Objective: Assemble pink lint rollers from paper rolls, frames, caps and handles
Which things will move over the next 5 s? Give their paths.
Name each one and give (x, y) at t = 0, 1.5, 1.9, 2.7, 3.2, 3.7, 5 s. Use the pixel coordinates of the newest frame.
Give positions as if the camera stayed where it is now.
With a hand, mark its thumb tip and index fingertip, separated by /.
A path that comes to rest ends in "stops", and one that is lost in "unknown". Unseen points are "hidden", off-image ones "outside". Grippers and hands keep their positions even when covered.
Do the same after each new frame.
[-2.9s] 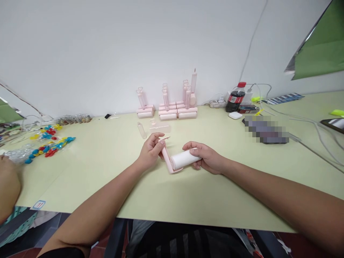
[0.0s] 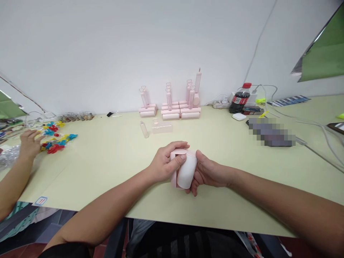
white paper roll with pink end caps: (187, 170) (185, 171) (184, 171) (192, 152) (192, 154) (193, 153) (198, 151)
pink roller frame: (174, 172) (177, 177) (176, 178) (183, 153) (184, 154) (184, 153) (190, 154)
clear handle tube: (144, 130) (144, 130) (144, 130) (144, 130) (144, 130) (148, 129) (180, 156)
left hand: (185, 157)/(188, 146) (181, 151)/(182, 154) (180, 148)/(180, 155) (161, 135)/(162, 136) (142, 129)/(133, 123) (153, 131)/(150, 127) (178, 159)/(182, 159)
right hand: (196, 148)/(176, 174) (182, 179)/(175, 166) (183, 186)/(175, 169) (191, 157)/(187, 155) (192, 156)/(184, 152) (192, 154)/(186, 151) (192, 147)/(188, 149)

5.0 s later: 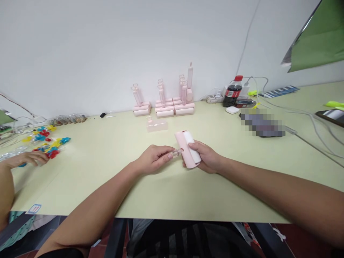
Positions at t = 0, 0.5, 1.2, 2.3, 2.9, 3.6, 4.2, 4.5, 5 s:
right hand: (186, 144)/(183, 145) (186, 145)/(183, 146) (184, 145)/(182, 146) (183, 145)/(182, 145) (184, 145)/(183, 145) (184, 145)/(183, 146) (184, 147)/(182, 147) (186, 148)/(182, 149) (188, 141)/(181, 154)

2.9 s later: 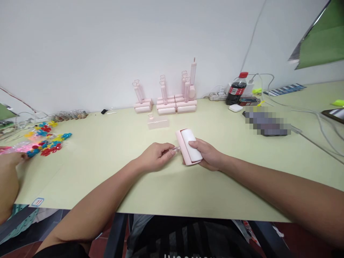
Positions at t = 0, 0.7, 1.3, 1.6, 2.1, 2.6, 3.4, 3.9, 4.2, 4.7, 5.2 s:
white paper roll with pink end caps: (191, 145) (191, 145) (190, 148) (191, 148) (192, 144) (201, 137) (221, 135) (228, 140) (235, 141) (243, 146) (238, 162)
pink roller frame: (183, 148) (183, 148) (182, 151) (183, 151) (184, 149) (193, 143) (210, 138) (216, 145) (221, 146) (226, 151) (220, 160)
clear handle tube: (172, 150) (172, 151) (171, 153) (172, 153) (173, 151) (179, 153) (187, 141) (193, 145) (196, 147) (201, 153) (198, 155)
pink heart-loop handle cap: (152, 118) (152, 118) (152, 118) (152, 118) (152, 118) (152, 118) (168, 139) (176, 147) (178, 150) (180, 155) (177, 152)
left hand: (175, 152)/(175, 157) (175, 152)/(176, 157) (175, 155)/(176, 159) (176, 156)/(177, 155) (178, 152)/(175, 150) (167, 135)/(165, 137) (170, 136)/(166, 141) (177, 147)/(174, 156) (180, 148)/(177, 161) (183, 152)/(177, 165) (180, 146)/(175, 157)
right hand: (186, 142)/(184, 143) (185, 142)/(184, 143) (185, 145)/(184, 145) (188, 145)/(183, 147) (190, 139)/(182, 152) (185, 146)/(177, 145) (194, 137)/(187, 136) (193, 141)/(183, 143) (194, 146)/(184, 145) (194, 155)/(184, 154) (188, 160)/(179, 153)

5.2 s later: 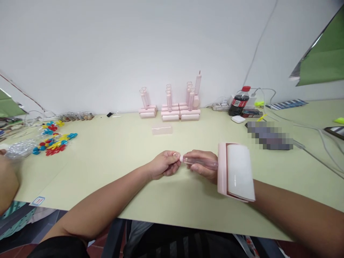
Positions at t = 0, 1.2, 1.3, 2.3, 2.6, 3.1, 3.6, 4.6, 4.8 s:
white paper roll with pink end caps: (240, 172) (223, 178) (228, 167) (172, 135) (176, 136) (170, 133) (180, 115) (183, 100) (181, 101)
pink roller frame: (223, 169) (210, 171) (212, 164) (177, 143) (182, 140) (175, 134) (179, 107) (183, 95) (181, 96)
clear handle tube: (200, 163) (192, 161) (193, 159) (188, 155) (192, 154) (187, 139) (186, 94) (185, 86) (182, 85)
pink heart-loop handle cap: (180, 158) (175, 152) (174, 156) (203, 173) (205, 173) (198, 144) (194, 77) (184, 74) (182, 73)
translucent pink roller cover: (162, 130) (164, 133) (165, 133) (168, 132) (175, 135) (168, 133) (178, 119) (183, 103) (181, 104)
left hand: (183, 152)/(178, 163) (161, 136)/(156, 126) (165, 139)/(159, 127) (163, 136)/(164, 133) (175, 149)/(171, 134) (174, 144)/(168, 135) (178, 148)/(168, 131) (178, 152)/(177, 143) (170, 147)/(171, 139)
right hand: (191, 167)/(182, 160) (184, 163)/(177, 153) (185, 166)/(178, 157) (185, 159)/(180, 152) (185, 157)/(181, 151) (189, 155)/(189, 139) (191, 90)/(194, 90) (180, 81)/(186, 74) (182, 75)/(185, 63)

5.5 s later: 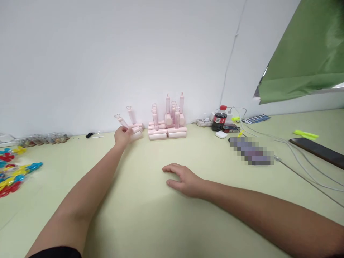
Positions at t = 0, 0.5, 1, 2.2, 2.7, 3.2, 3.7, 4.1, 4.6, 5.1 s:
pink roller frame: (132, 133) (157, 159) (153, 159) (169, 160) (170, 175) (169, 173) (164, 182) stops
clear handle with pink heart loop: (124, 124) (137, 159) (134, 158) (152, 161) (154, 193) (166, 198) (166, 208) stops
white paper roll: (135, 136) (164, 161) (159, 159) (177, 162) (177, 172) (173, 162) (175, 158) (174, 161) (170, 159) (170, 161)
translucent pink roller cover: (134, 138) (175, 160) (181, 150) stops
round pink roll end cap: hidden hidden hidden hidden hidden hidden (163, 154) (162, 157) (158, 156) (158, 159)
left hand: (132, 130)/(130, 132) (153, 156)/(153, 158) (149, 154)/(149, 157) (166, 170)/(163, 179) (170, 173)/(170, 165) (166, 160)/(158, 159) (159, 163)/(157, 159) (165, 163)/(162, 154) (162, 158)/(158, 152) (162, 159)/(157, 155)
right hand: (167, 185)/(159, 172) (173, 161)/(172, 150) (188, 152)/(181, 144) (173, 172)/(173, 160) (174, 180)/(170, 166) (172, 165)/(169, 160) (175, 160)/(172, 153) (174, 162)/(172, 155) (182, 158)/(174, 154) (184, 163)/(175, 155)

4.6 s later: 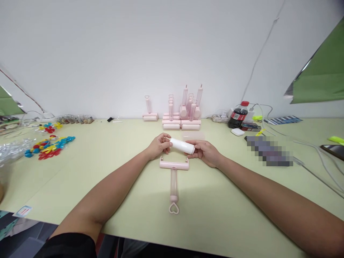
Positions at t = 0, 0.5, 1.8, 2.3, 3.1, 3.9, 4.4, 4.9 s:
pink roller frame: (174, 165) (174, 165) (174, 165) (174, 165) (174, 165) (173, 154) (178, 168) (175, 148)
clear handle with pink heart loop: (174, 186) (174, 186) (174, 186) (174, 186) (174, 186) (182, 159) (187, 168) (183, 163)
white paper roll: (182, 146) (181, 148) (215, 131) (209, 133) (204, 133) (207, 133) stops
round pink roll end cap: (170, 143) (169, 145) (178, 144) (185, 150) hidden hidden (187, 148) (187, 148)
left hand: (173, 145)/(170, 140) (173, 146)/(169, 143) (175, 147)/(180, 146) (187, 154)/(187, 150) (192, 149)/(187, 151) (179, 154)/(170, 158) (188, 163)/(186, 168) (180, 147)/(176, 152)
right hand: (193, 148)/(186, 143) (194, 153)/(186, 144) (219, 124)/(219, 124) (215, 122)/(213, 134) (210, 128)/(208, 138) (185, 160)/(191, 161) (184, 170)/(183, 170) (184, 164)/(184, 163)

